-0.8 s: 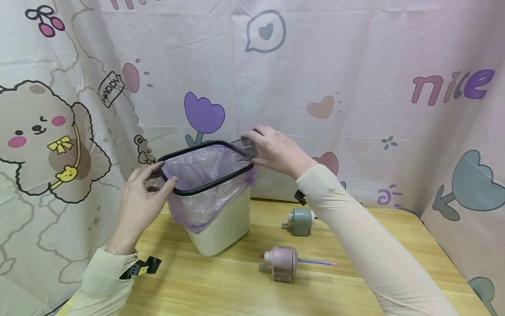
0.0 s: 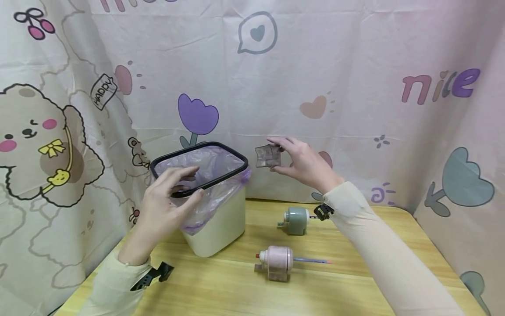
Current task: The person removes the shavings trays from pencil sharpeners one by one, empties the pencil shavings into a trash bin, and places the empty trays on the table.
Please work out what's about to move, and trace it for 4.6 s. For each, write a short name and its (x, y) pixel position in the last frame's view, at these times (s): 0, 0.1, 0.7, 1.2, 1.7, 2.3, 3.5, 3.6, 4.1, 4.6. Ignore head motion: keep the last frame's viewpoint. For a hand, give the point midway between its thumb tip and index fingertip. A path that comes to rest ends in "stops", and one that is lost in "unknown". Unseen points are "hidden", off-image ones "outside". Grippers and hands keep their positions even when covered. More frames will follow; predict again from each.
clear pinkish shavings tray: (267, 156) (269, 158) (281, 176) (298, 195) (312, 215) (320, 232) (330, 249) (330, 251) (330, 261) (328, 265)
left hand: (193, 181) (197, 182) (219, 195) (237, 202) (250, 207) (260, 211) (273, 214) (273, 214) (276, 214) (277, 210)
right hand: (265, 155) (266, 157) (281, 178) (297, 197) (312, 216) (321, 232) (332, 249) (331, 251) (331, 261) (330, 265)

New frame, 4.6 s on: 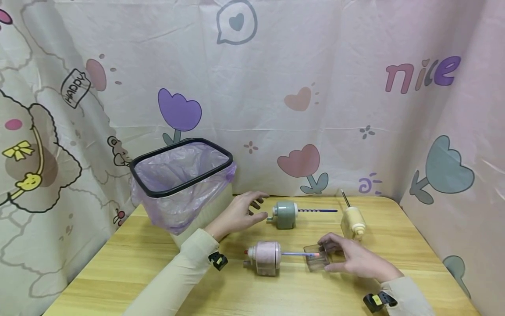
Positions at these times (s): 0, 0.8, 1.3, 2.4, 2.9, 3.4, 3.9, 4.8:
left hand: (263, 206) (270, 205) (273, 204) (278, 206) (280, 206) (283, 209) (283, 211) (278, 215)

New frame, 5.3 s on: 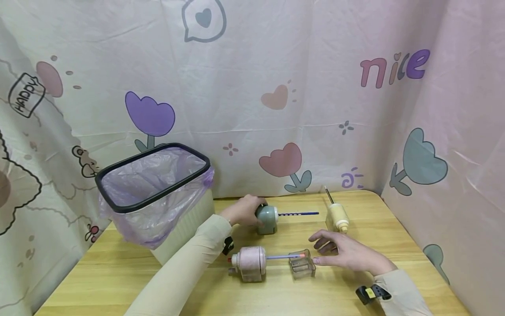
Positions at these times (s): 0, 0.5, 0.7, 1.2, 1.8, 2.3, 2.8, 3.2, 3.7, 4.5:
green pencil sharpener with blue pencil: (267, 219) (265, 216) (262, 211) (256, 205) (247, 210) (246, 221) (248, 230) (251, 233) (255, 238) (263, 249)
left hand: (261, 219) (258, 215) (256, 211) (250, 203) (239, 209) (237, 221) (241, 228) (244, 233) (249, 238) (259, 251)
right hand: (309, 253) (308, 253) (308, 252) (310, 249) (305, 252) (296, 251) (288, 248) (283, 247) (277, 247) (271, 253)

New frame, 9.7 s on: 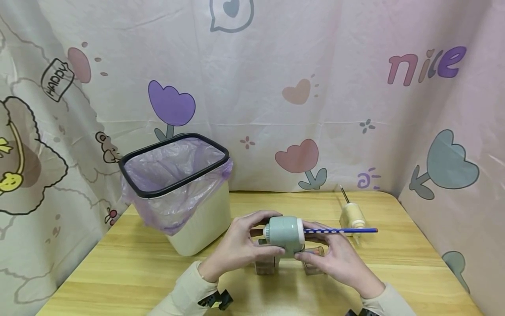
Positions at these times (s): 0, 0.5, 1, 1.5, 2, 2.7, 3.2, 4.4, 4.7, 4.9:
green pencil sharpener with blue pencil: (285, 236) (284, 236) (284, 235) (281, 230) (268, 220) (256, 214) (252, 215) (254, 224) stops
clear greenish shavings tray: hidden hidden hidden (297, 241) (297, 228) (305, 231) (308, 232) stops
left hand: (280, 237) (280, 237) (279, 236) (276, 231) (263, 220) (250, 214) (247, 215) (247, 226) stops
right hand: (291, 241) (291, 242) (292, 241) (289, 235) (299, 228) (307, 231) (310, 232) (311, 234) stops

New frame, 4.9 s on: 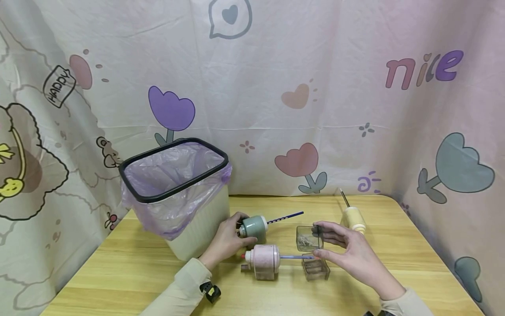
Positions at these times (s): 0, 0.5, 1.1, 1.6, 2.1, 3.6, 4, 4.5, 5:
clear greenish shavings tray: (309, 238) (309, 238) (309, 237) (308, 236) (308, 233) (306, 227) (305, 224) (306, 214) (301, 202)
left hand: (248, 233) (248, 234) (249, 231) (246, 217) (247, 216) (219, 209) (197, 200) (156, 183) (124, 173)
right hand: (310, 240) (310, 240) (310, 239) (311, 234) (310, 234) (307, 227) (307, 223) (309, 213) (303, 201)

